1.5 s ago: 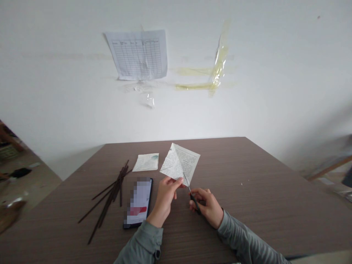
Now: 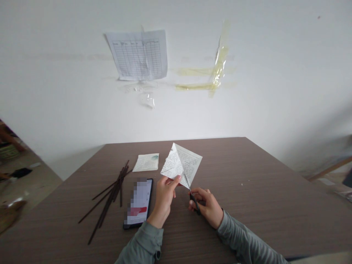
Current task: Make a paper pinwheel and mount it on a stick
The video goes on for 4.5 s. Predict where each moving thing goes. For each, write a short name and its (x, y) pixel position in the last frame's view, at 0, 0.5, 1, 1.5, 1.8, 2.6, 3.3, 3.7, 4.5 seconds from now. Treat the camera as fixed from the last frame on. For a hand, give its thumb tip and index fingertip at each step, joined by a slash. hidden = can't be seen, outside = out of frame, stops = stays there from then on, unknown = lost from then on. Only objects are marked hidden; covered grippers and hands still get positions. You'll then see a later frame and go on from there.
printed paper square with diagonal slits: (181, 165) (181, 165) (182, 165) (183, 166) (183, 166) (183, 166) (182, 168) (181, 168) (185, 175)

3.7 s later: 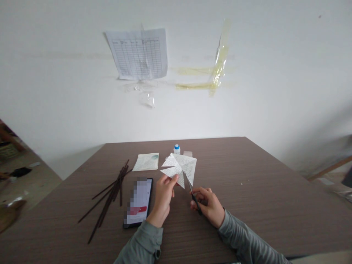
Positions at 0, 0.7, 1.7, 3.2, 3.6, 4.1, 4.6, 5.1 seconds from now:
printed paper square with diagonal slits: (180, 167) (185, 174) (195, 168) (192, 169) (193, 170) (192, 171) (187, 168) (178, 163)
black-handled scissors: (193, 194) hidden (215, 174) (207, 179) (209, 178) (208, 179) (204, 184) (199, 189)
left hand: (182, 175)/(178, 177) (183, 175)/(180, 178) (186, 176)/(183, 183) (194, 185)/(188, 187) (194, 185)/(187, 186) (194, 187)/(189, 185) (188, 184)/(185, 184) (183, 178)/(178, 178)

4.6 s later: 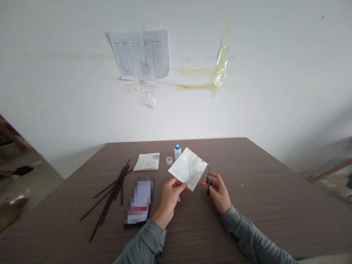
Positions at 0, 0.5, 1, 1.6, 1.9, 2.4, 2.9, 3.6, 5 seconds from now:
printed paper square with diagonal slits: (188, 168) (179, 162) (177, 161) stops
black-handled scissors: (205, 184) (200, 189) (195, 194) stops
left hand: (189, 184)/(186, 184) (184, 178)/(179, 178) (183, 175)/(177, 177) stops

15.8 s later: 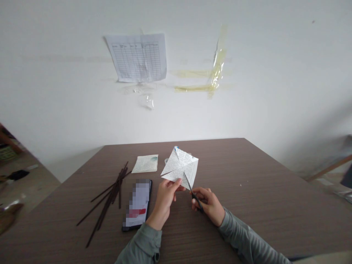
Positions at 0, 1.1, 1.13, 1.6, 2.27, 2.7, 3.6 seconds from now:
printed paper square with diagonal slits: (181, 166) (181, 169) (182, 170) (178, 166) (191, 178) (193, 182) (192, 178)
black-handled scissors: (193, 193) (192, 194) (192, 194) (194, 195) (209, 177) (207, 179) (206, 182)
left hand: (185, 179)/(179, 182) (185, 178)/(179, 180) (184, 178)/(179, 180) (181, 176)/(176, 179) (192, 185)/(184, 191) (193, 187)/(187, 194) (183, 182)/(178, 183)
right hand: (186, 196)/(187, 197) (184, 200)/(188, 198) (184, 201)/(188, 198) (191, 204)/(190, 198) (205, 179)/(206, 174) (205, 183)/(205, 178) (200, 184)/(203, 181)

